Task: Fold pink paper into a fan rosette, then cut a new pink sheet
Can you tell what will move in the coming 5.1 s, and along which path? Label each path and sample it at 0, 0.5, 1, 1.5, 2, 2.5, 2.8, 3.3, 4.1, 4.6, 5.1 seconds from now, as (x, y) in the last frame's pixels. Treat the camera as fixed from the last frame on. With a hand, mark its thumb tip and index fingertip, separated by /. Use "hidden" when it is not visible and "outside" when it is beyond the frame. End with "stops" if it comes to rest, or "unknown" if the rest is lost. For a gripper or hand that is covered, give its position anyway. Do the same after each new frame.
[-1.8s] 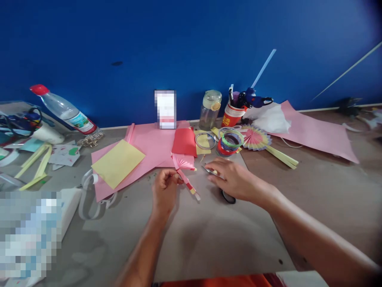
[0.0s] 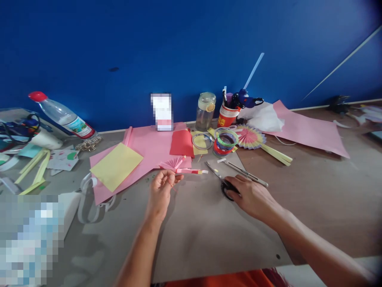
pink pleated paper fan: (175, 167) (180, 166) (182, 162) (184, 160) (183, 159) (183, 158) (182, 159) (179, 160) (176, 163) stops
left hand: (177, 174)/(174, 175) (181, 176)/(179, 177) (186, 178)/(182, 174) (182, 177)/(183, 180) (180, 173)/(188, 177) (184, 175)/(184, 179) (183, 175)/(185, 178) (180, 176)/(177, 180) (180, 174)/(178, 176) (180, 174)/(178, 179) (183, 175)/(182, 177)
right hand: (231, 189)/(225, 183) (189, 176)/(187, 177) (190, 175)/(190, 180) (191, 171)/(193, 176) (190, 173)/(193, 177) (191, 171)/(192, 175) (191, 172)/(191, 176) (190, 172)/(190, 176) (187, 176)/(181, 176) (188, 173)/(184, 175) (190, 176)/(190, 180)

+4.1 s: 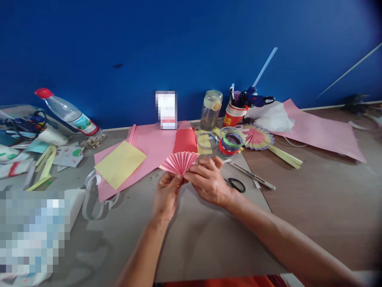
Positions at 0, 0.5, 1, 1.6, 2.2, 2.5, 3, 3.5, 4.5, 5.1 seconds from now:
pink pleated paper fan: (180, 163) (180, 160) (179, 163) (181, 160) (184, 157) (186, 155) (189, 152) (183, 157) (181, 168) (181, 169)
black-handled scissors: (233, 184) (233, 184) (233, 184) (233, 184) (233, 184) (233, 184) (233, 184) (233, 184) (224, 182) (226, 186)
left hand: (184, 174)/(182, 177) (184, 175)/(182, 179) (186, 176)/(186, 177) (183, 175)/(183, 179) (188, 176)/(188, 178) (191, 178)/(193, 176) (153, 167)/(154, 166) (185, 174)/(185, 175) (183, 172)/(182, 175) (182, 172)/(182, 177)
right hand: (191, 176)/(184, 176) (192, 174)/(187, 176) (194, 177)/(194, 181) (195, 173)/(194, 175) (196, 171)/(195, 173) (197, 169)/(196, 172) (199, 166)/(200, 170) (193, 171)/(193, 176) (233, 189)/(230, 183) (231, 193)/(227, 185)

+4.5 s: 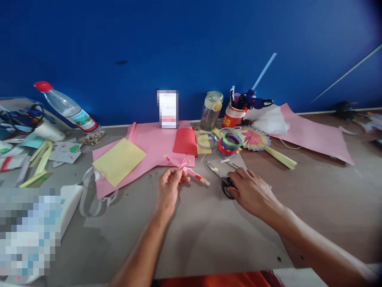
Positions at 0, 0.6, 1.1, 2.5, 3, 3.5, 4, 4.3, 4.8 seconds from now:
pink pleated paper fan: (181, 166) (181, 167) (183, 166) (174, 165) (176, 166) (178, 167) stops
black-handled scissors: (223, 181) (225, 184) (227, 192) (214, 191) (217, 188) (219, 188) (219, 187) stops
left hand: (183, 170)/(182, 173) (183, 170)/(182, 174) (182, 170)/(182, 175) (186, 173)/(185, 171) (189, 177)/(190, 174) (190, 178)/(191, 175) stops
right hand: (231, 187)/(229, 182) (230, 191)/(225, 184) (237, 201)/(215, 188) (215, 201)/(204, 193) (221, 199)/(207, 190) (223, 199)/(208, 188) (226, 194)/(208, 186) (229, 191)/(208, 186) (225, 192)/(206, 186)

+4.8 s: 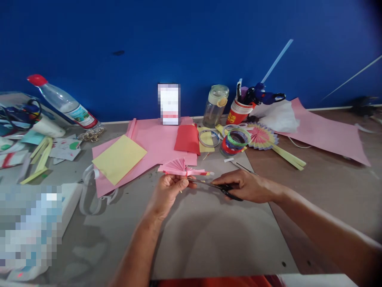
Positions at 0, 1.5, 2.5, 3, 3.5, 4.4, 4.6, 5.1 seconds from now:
pink pleated paper fan: (179, 168) (185, 170) (186, 171) (177, 186) (182, 184) (198, 195) (197, 195) (196, 188)
black-handled scissors: (220, 187) (225, 192) (224, 198) (234, 213) (227, 202) (236, 200) (245, 190) (239, 184)
left hand: (189, 179)/(192, 178) (194, 185)/(196, 182) (195, 186)/(196, 183) (191, 188)/(188, 184) (170, 166)/(177, 160) (197, 203)/(203, 183) (196, 201)/(202, 182) (191, 193)/(197, 175)
right hand: (229, 194)/(209, 187) (233, 201)/(212, 195) (229, 210)/(214, 200) (236, 226)/(216, 214) (239, 207)/(221, 196) (252, 205)/(242, 197) (260, 197)/(250, 187) unknown

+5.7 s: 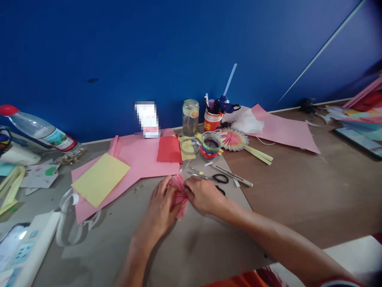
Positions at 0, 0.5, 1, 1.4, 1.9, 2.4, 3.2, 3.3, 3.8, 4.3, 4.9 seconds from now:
pink pleated paper fan: (179, 194) (183, 195) (183, 194) (180, 196) (181, 200) (179, 207) (180, 199) (181, 198) (184, 189) (181, 185) (178, 184)
left hand: (178, 201)/(179, 190) (176, 196)/(177, 195) (170, 189)/(168, 198) (163, 186)/(165, 189) (167, 188)/(171, 186) (162, 190)/(167, 185) (150, 179)/(151, 184) (152, 180)/(152, 182) (159, 185)/(157, 175) (175, 187)/(174, 186) (173, 185)/(170, 183)
right hand: (189, 191)/(187, 189) (190, 187)/(187, 185) (190, 185)/(187, 185) (189, 186)/(184, 186) (187, 188)/(180, 188) (189, 197)/(184, 198) (187, 192)/(181, 187) (188, 190)/(181, 185) (192, 181)/(187, 178) (193, 181)/(189, 175) (186, 183)/(186, 180)

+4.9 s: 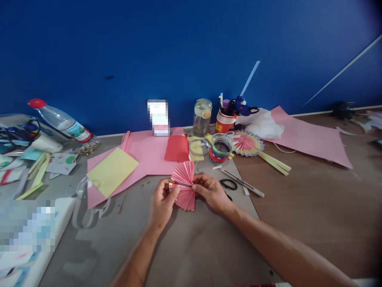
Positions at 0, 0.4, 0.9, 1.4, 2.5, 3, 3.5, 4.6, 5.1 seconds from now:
pink pleated paper fan: (184, 186) (187, 185) (187, 184) (189, 192) (183, 185) (183, 184) (185, 185) stops
left hand: (179, 186)/(176, 183) (169, 182)/(177, 183) (191, 199)/(192, 196) (195, 204)/(195, 193) (188, 195)/(184, 196) (191, 192)/(190, 193) (189, 193)/(189, 184) (189, 194)/(192, 185) unknown
right hand: (192, 186)/(192, 183) (193, 187)/(195, 185) (195, 186)/(195, 189) (194, 187)/(195, 189) (191, 195)/(189, 194) (189, 196)/(191, 195) unknown

